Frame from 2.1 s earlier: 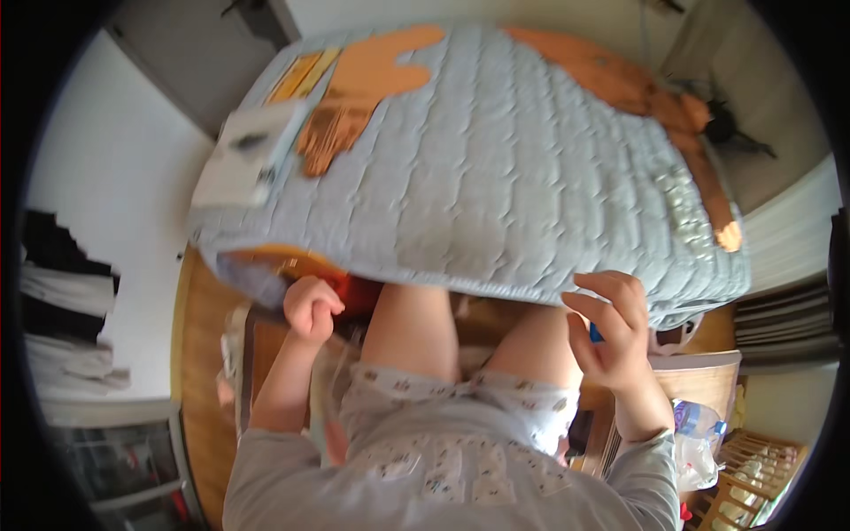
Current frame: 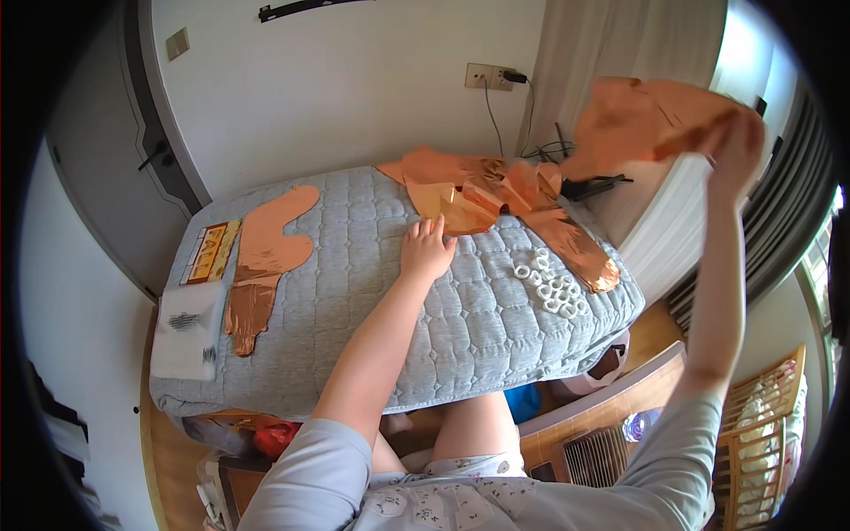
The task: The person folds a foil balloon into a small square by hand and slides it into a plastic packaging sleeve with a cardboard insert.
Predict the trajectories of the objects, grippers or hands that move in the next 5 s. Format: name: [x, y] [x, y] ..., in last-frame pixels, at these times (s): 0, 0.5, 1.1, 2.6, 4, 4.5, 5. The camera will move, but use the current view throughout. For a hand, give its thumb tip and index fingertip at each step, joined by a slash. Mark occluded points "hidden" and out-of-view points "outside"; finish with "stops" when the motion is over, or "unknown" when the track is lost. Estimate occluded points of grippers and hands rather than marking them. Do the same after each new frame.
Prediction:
copper foil letter A balloon: [657, 122] [652, 416] outside [364, 277] [331, 290] stops
copper foil letter F balloon: [263, 259] [263, 259] [263, 259] [263, 259] [266, 258] [324, 143] [406, 265]
left hand: [458, 238]/[445, 219] [467, 225]/[453, 206] [497, 469]/[509, 449] [262, 330]/[242, 316] [265, 340]/[240, 320] [260, 341]/[244, 320] [300, 359]/[294, 340]
right hand: [734, 113]/[733, 105] [682, 474]/[694, 470] [595, 492]/[591, 481] [429, 280]/[427, 244] [258, 301]/[266, 296] [333, 130]/[330, 124] [434, 341]/[432, 330]

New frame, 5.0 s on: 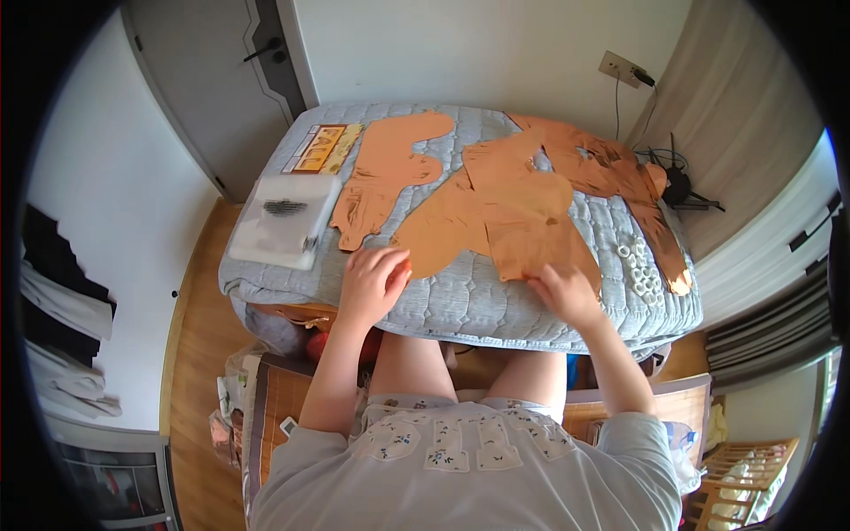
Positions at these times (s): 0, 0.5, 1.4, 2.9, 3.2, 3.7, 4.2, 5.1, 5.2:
copper foil letter A balloon: [471, 216] [475, 221] [493, 206] stops
copper foil letter F balloon: [521, 212] [520, 233] [510, 213] stops
copper foil letter L balloon: [657, 226] [657, 226] [657, 226] [660, 221] [658, 223] [659, 219] [655, 215] [727, 186] [760, 191]
left hand: [405, 272]/[405, 253] [399, 291]/[395, 255] [381, 289]/[376, 257] [661, 259]/[655, 254] [662, 262]/[657, 257] [664, 266]/[664, 256] [661, 256]/[658, 252] [642, 260]/[634, 229] [645, 261]/[639, 221]
right hand: [535, 286]/[537, 276] [510, 317]/[514, 293] [643, 286]/[647, 273] [674, 279]/[673, 272] [674, 278]/[674, 272] [675, 274]/[672, 273] [678, 266]/[674, 267] [786, 207]/[787, 204] [816, 222]/[818, 217]

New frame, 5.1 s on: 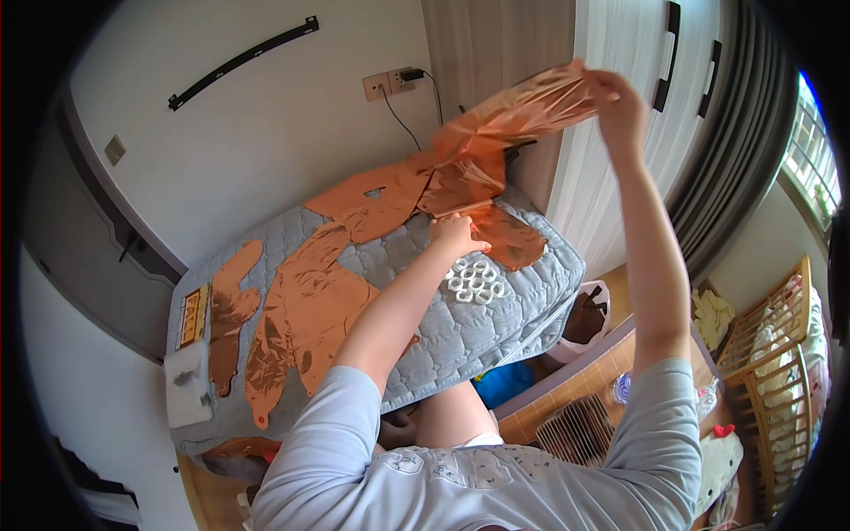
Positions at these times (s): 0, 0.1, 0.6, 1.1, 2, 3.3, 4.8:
copper foil letter L balloon: [498, 122] [529, 93] [621, 150] [457, 232] [305, 311] [290, 308] [290, 308]
left hand: [488, 250]/[466, 225] [491, 249]/[467, 214] [466, 194]/[487, 167] [434, 265]/[439, 250] [291, 283]/[288, 268] [299, 308]/[287, 285] [304, 341]/[287, 289]
right hand: [588, 77]/[590, 72] [632, 55]/[634, 46] [715, 46]/[705, 30] [486, 35]/[475, 31] [338, 353]/[333, 345] [362, 296]/[358, 288] [369, 295]/[361, 288]

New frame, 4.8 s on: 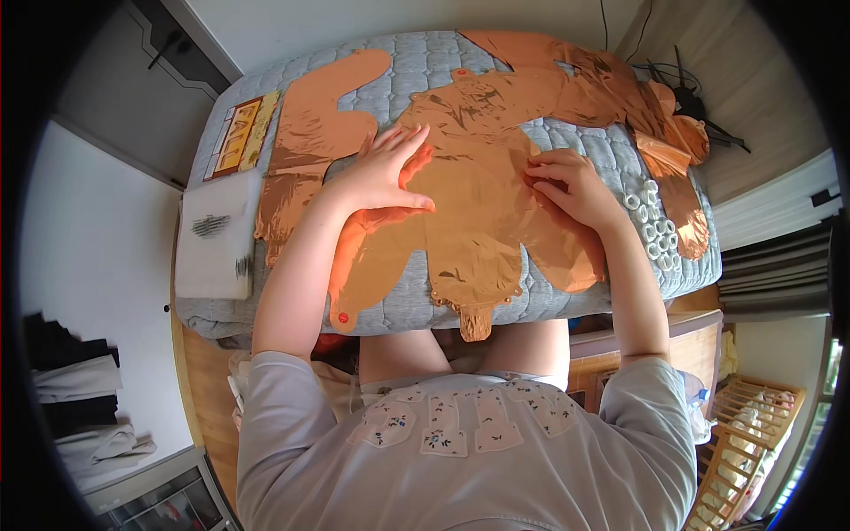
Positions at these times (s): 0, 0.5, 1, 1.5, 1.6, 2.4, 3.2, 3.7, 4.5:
copper foil letter A balloon: [438, 206] [438, 206] [438, 206] [438, 206] [438, 206] [438, 206] [438, 206] [448, 190] [433, 196]
copper foil letter F balloon: [474, 232] [474, 232] [474, 232] [474, 232] [474, 232] [474, 232] [474, 232] [474, 232] [477, 215]
copper foil letter L balloon: [474, 179] [474, 179] [474, 179] [474, 179] [474, 179] [472, 159] [466, 163] [472, 170] [471, 169]
left hand: [429, 208]/[421, 127] [439, 191]/[435, 134] unknown
right hand: [543, 186]/[534, 171] [542, 190]/[533, 177] [540, 188]/[531, 175] [540, 175]/[531, 167] [548, 140]/[540, 143] [518, 89]/[531, 93] [473, 126]/[457, 73] [555, 183]/[580, 169] [491, 179]/[493, 145]

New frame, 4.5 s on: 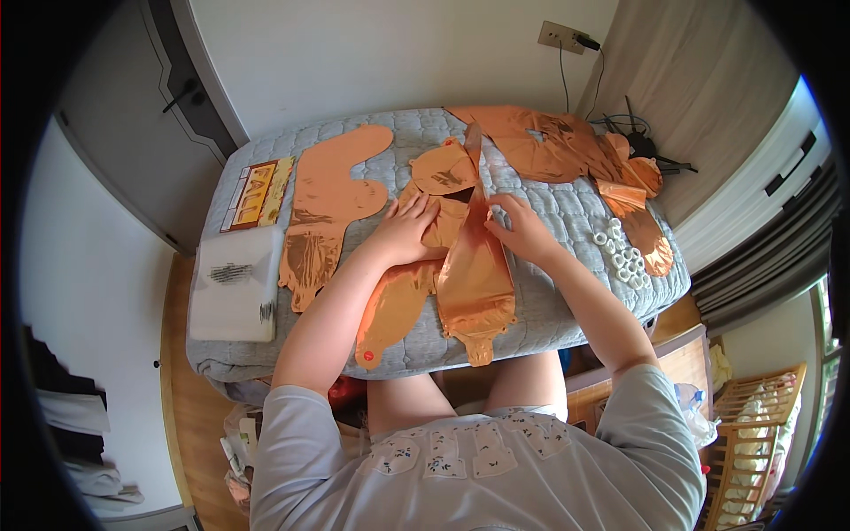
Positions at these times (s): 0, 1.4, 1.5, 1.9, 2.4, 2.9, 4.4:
right hand: [483, 235]/[482, 207] [485, 170]/[519, 135] [485, 169]/[523, 132] [486, 161]/[488, 116] [490, 187]/[493, 162] [472, 226]/[477, 198] [452, 234]/[469, 188]

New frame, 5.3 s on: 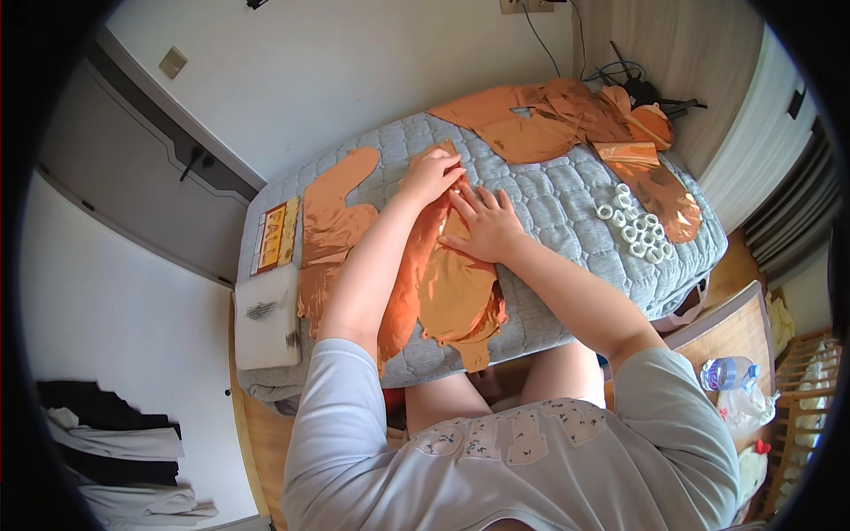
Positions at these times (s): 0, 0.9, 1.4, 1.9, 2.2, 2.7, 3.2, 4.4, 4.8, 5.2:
left hand: [462, 170]/[462, 158] [473, 176]/[459, 145] [474, 156]/[463, 149] [483, 284]/[490, 270] [486, 288]/[492, 273] [489, 295]/[494, 277] [500, 313]/[512, 286] [467, 301]/[475, 295] [463, 304]/[457, 272] [462, 303]/[448, 257]

